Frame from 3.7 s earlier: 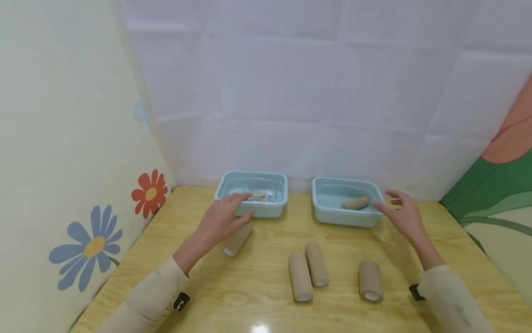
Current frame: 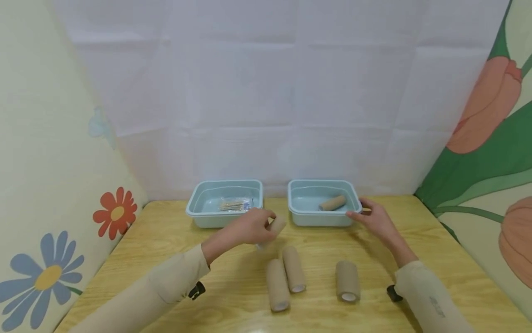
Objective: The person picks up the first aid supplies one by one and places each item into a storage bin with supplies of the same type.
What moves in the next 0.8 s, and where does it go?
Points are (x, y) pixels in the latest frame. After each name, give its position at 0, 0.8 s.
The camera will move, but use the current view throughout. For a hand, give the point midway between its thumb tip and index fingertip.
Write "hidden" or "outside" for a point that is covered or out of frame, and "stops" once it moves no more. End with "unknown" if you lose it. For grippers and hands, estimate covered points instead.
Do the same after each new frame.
slim tan bandage roll: (271, 232) (297, 197)
left hand: (258, 223) (281, 192)

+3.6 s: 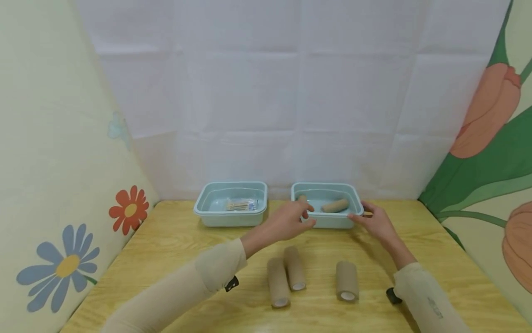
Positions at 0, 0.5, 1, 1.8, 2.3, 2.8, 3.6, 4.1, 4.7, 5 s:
thick long tan bandage roll: (278, 282) (278, 282) (278, 282) (279, 282) (278, 283) (278, 283) (286, 266) (296, 249) (314, 236) (313, 223)
left hand: (296, 215) (278, 237) (258, 248) (262, 263) (261, 266) (261, 266) (271, 249) (283, 235) (300, 223) (299, 211)

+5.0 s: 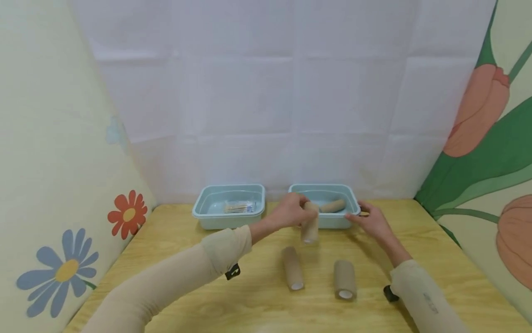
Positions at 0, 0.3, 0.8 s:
thick long tan bandage roll: (310, 223) (305, 211) (307, 197)
left hand: (296, 212) (292, 202) (291, 190)

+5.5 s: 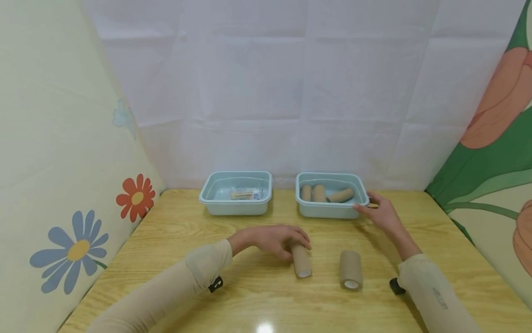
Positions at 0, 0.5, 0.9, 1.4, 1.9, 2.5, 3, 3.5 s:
long tan bandage roll: (301, 258) (301, 258) (301, 257) (302, 254) (306, 242) (312, 223) (322, 208) (319, 193)
left hand: (283, 251) (283, 252) (283, 252) (283, 247) (286, 237) (291, 223) (300, 210) (301, 196)

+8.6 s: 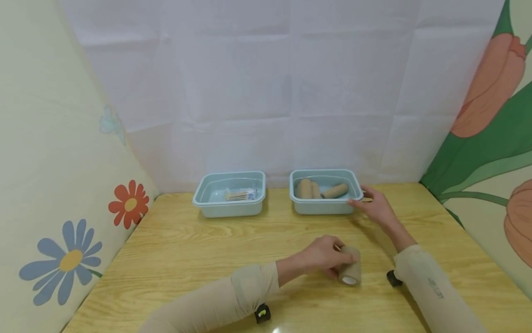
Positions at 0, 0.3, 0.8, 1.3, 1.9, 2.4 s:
short wide tan bandage roll: (350, 265) (349, 264) (341, 247) (333, 218) (338, 192) (338, 185)
left hand: (332, 253) (332, 251) (326, 237) (318, 212) (323, 185) (323, 177)

